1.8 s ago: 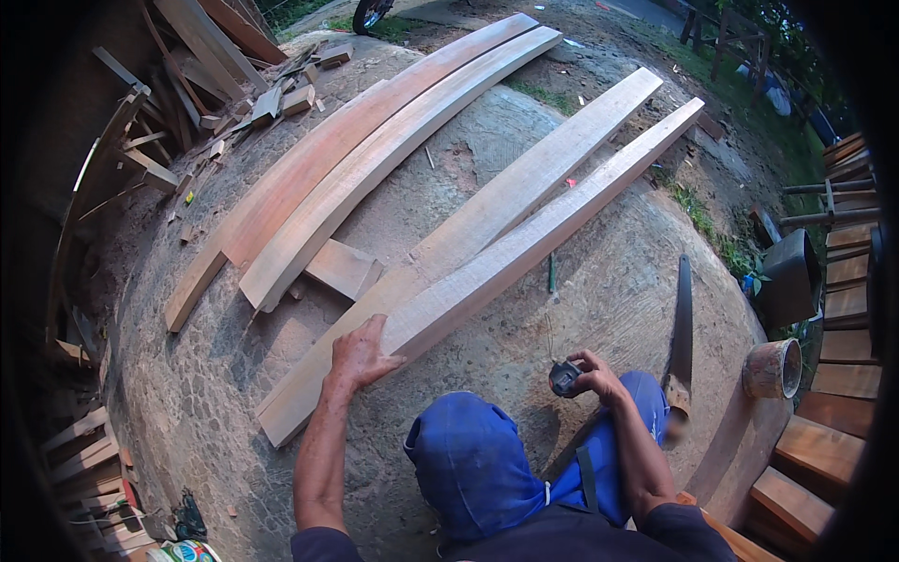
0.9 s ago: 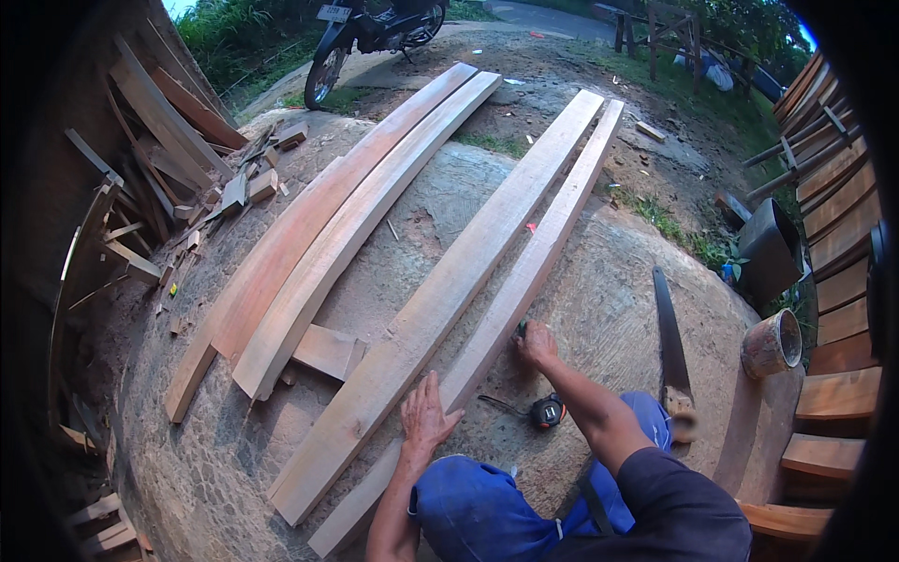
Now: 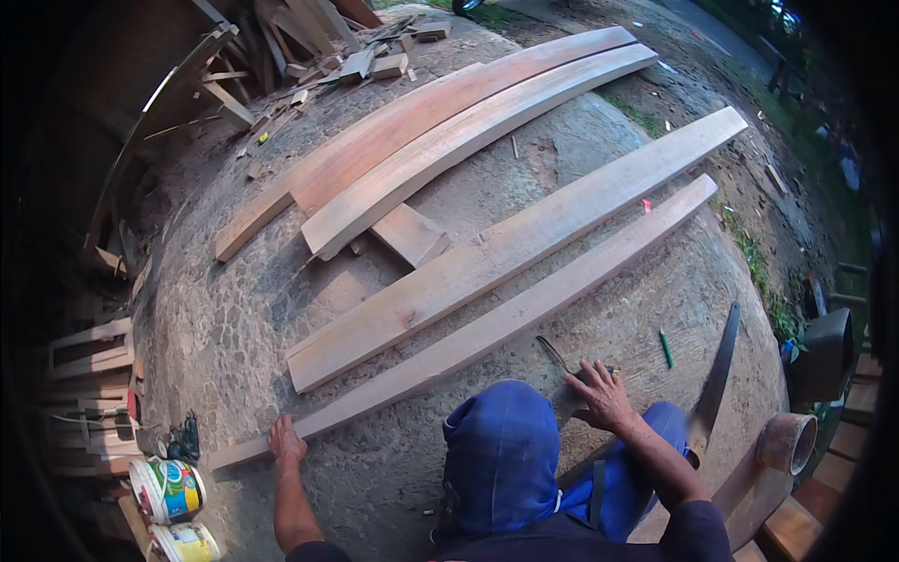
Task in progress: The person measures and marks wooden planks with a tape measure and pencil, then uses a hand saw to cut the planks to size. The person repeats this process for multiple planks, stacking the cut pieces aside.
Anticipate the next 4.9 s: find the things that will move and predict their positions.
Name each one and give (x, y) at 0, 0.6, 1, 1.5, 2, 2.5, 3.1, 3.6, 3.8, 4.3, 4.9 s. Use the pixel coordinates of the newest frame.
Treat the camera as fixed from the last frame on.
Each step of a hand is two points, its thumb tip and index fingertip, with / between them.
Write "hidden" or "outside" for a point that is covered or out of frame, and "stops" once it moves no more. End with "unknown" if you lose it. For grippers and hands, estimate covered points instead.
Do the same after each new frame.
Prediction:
long narrow wooden beam: (449, 353) (393, 384) stops
black and orange tape measure: (590, 384) (544, 363) (504, 344) (436, 390) (513, 366) (439, 367) (442, 361) (444, 364) (451, 370) (439, 391) (444, 376)
left hand: (309, 438)/(296, 409) (482, 367)/(461, 336) (457, 369)/(466, 343) (415, 372)/(430, 369) (277, 414)/(281, 411) (301, 421)/(306, 413) (273, 432)/(277, 430) (272, 439)/(277, 432) (276, 440)/(280, 434) (270, 449)/(275, 447) (269, 450)/(274, 445)
right hand: (581, 412)/(573, 374) (602, 372)/(600, 348) (499, 352)/(513, 329) (431, 401)/(422, 357) (531, 379)/(509, 354) (451, 388)/(432, 374) (436, 393)/(421, 378) (442, 392)/(426, 380) (444, 401)/(427, 388) (442, 410)/(427, 399) (443, 399)/(426, 387)

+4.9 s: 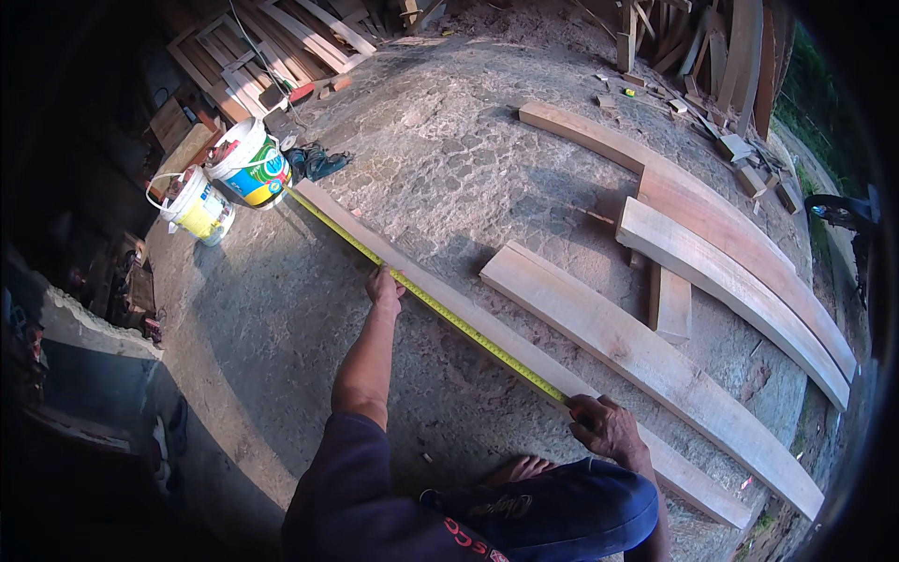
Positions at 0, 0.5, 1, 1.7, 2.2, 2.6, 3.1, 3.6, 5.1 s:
long narrow wooden beam: (485, 329) (485, 329) (485, 329) (485, 329) (485, 329) (485, 329) (485, 329) (485, 329) (671, 489)
black and orange tape measure: (580, 409) (586, 412) (637, 452) (750, 538) (750, 542) (750, 541) (734, 552) outside (639, 550)
left hand: (385, 262)/(391, 264) (398, 261)/(404, 263) (444, 256)/(431, 240) (699, 497)/(729, 480) (696, 512)/(732, 496) (698, 522)/(733, 502) (713, 515)/(729, 500) (711, 510)/(730, 503) (705, 508)/(730, 507)
right hand: (577, 429)/(576, 405) (579, 430)/(578, 408) (621, 462)/(625, 445) (724, 526)/(727, 515) (727, 534)/(733, 518) (724, 536)/(732, 517) (703, 549)/(712, 531) (635, 561)/(647, 546) (607, 531)/(624, 513)

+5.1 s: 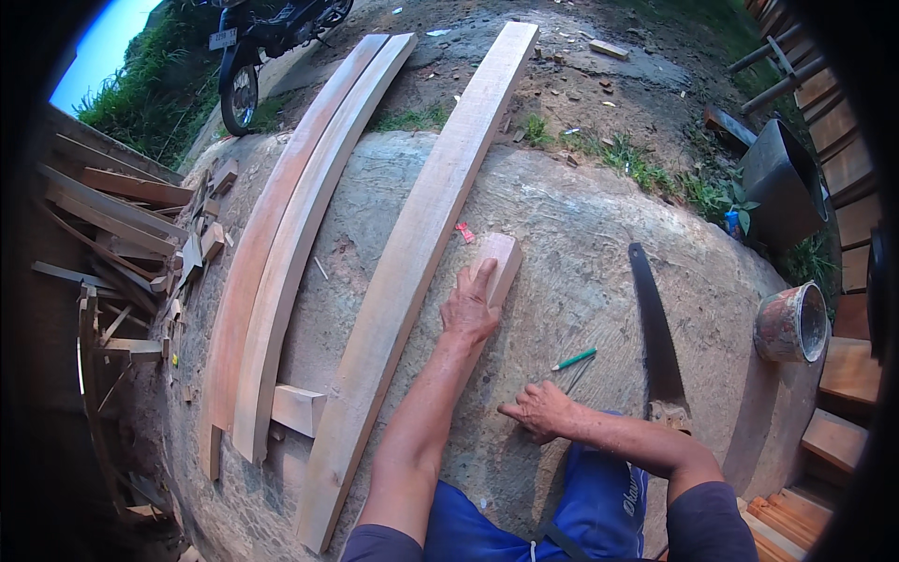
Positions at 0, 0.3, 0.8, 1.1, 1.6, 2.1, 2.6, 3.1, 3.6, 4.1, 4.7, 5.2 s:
long narrow wooden beam: (458, 391) (391, 457) (292, 552) outside (246, 512) (247, 480) (247, 456) (246, 454) (297, 445) (285, 457) (270, 455) (258, 444)
black and orange tape measure: (534, 420) (584, 393) (582, 386) (578, 388) (578, 388) (578, 388) (578, 388) (578, 388) (578, 388) (578, 388) hidden hidden
hand saw with wooden handle: (659, 344) (659, 344) (659, 344) (659, 344) (659, 344) (661, 338) (672, 339) (727, 287) (672, 164) (578, 149) (475, 133) (385, 234)
left hand: (496, 301)/(491, 259) (489, 336)/(486, 291) (425, 383)/(414, 335) (395, 383)/(379, 329) (365, 349)/(353, 305) (385, 336)/(379, 293) (414, 308)/(380, 289) (414, 308)/(385, 290) (401, 316)/(368, 299) (408, 317)/(392, 301) (420, 312)/(404, 300) (411, 317)/(380, 304)
right hand: (527, 431)/(507, 412) (573, 408)/(570, 367) (582, 390)/(581, 346) (548, 389)/(539, 352) (521, 402)/(515, 375) (663, 387)/(675, 365) (673, 411)/(688, 380) (760, 334)/(767, 309) (707, 212)/(687, 213) (627, 256)/(630, 212) (584, 264)/(592, 179) (528, 300)/(516, 246)

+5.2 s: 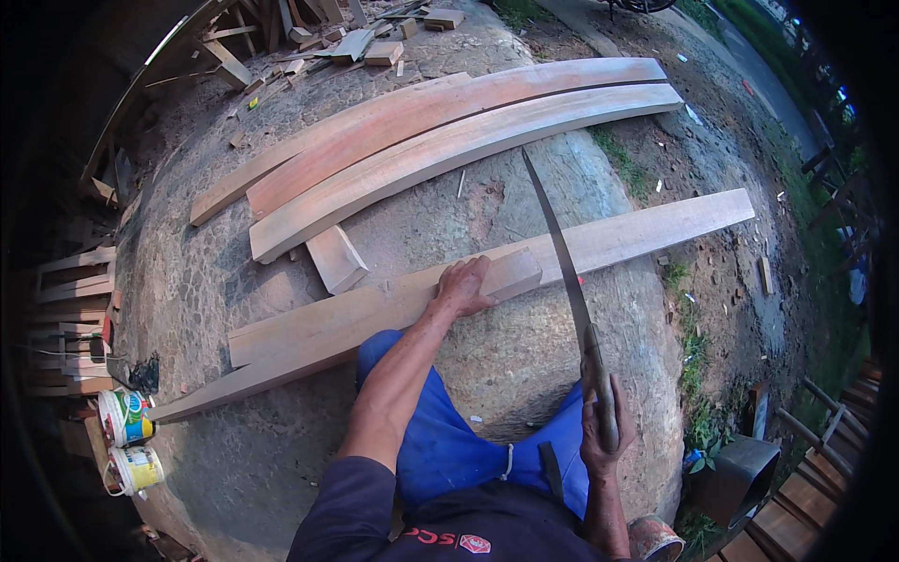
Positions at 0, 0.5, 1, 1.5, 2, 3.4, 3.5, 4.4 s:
hand saw with wooden handle: (575, 295) (534, 305) (525, 310) (549, 363) (542, 346) (495, 241) (510, 267) (501, 244)
left hand: (492, 303)/(482, 271) (491, 263)/(465, 242) (492, 246)/(464, 250) (484, 245)/(460, 247) (485, 284)/(460, 249) stops
right hand: (586, 405)/(614, 377) (551, 380)/(571, 349) (548, 380)/(564, 349) (567, 444)/(587, 414) (561, 433)/(581, 402) (509, 298)/(522, 266) (528, 350)/(544, 315) (518, 311)/(528, 272)

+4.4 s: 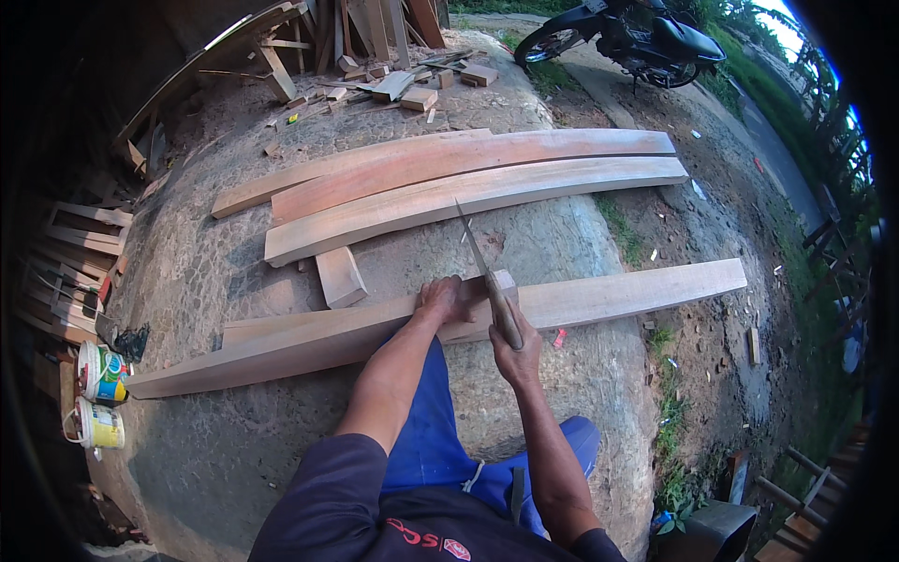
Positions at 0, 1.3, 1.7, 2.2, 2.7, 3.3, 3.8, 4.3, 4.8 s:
hand saw with wooden handle: (486, 273) (511, 366) (489, 286) (487, 282) (487, 278) (493, 303) (491, 291) (487, 282) (486, 280)
right hand: (497, 344)/(511, 309) (526, 459)/(543, 423) (502, 366)/(518, 332) (501, 360)/(515, 325) (495, 345)/(509, 313) (508, 390)/(524, 353) (504, 369)/(519, 333) (500, 356)/(515, 321) (494, 342)/(507, 309)

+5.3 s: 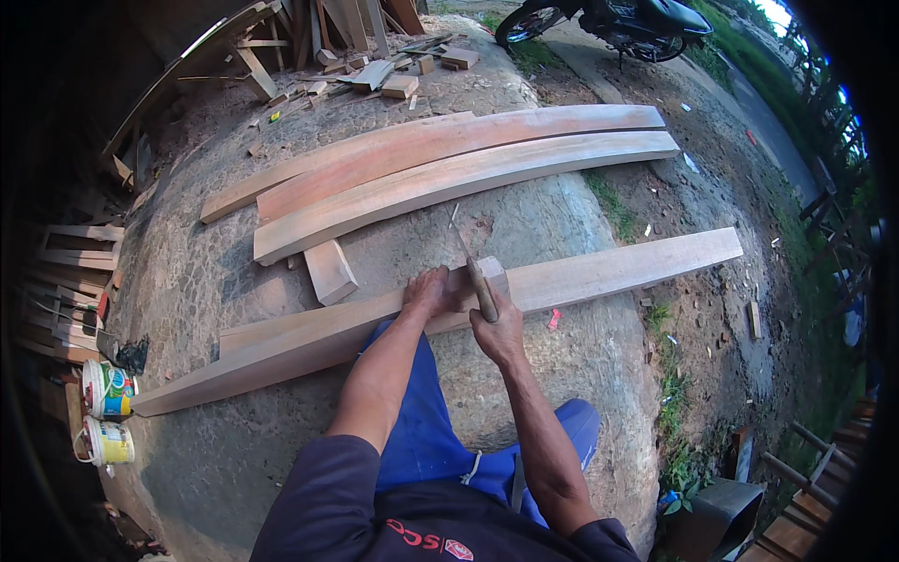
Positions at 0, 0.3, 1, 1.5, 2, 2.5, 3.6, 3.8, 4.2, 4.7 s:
hand saw with wooden handle: (472, 264) (502, 360) (478, 276) (481, 284) (487, 297) (496, 325) (483, 291) (481, 294) (471, 273) (474, 278)
right hand: (485, 330)/(495, 297) (523, 462)/(536, 424) (490, 343)/(502, 308) (492, 352)/(502, 315) (501, 370)/(513, 333) (509, 392)/(520, 352) (495, 359)/(504, 322) (495, 364)/(507, 328) (489, 340)/(498, 305) (493, 346)/(503, 311)

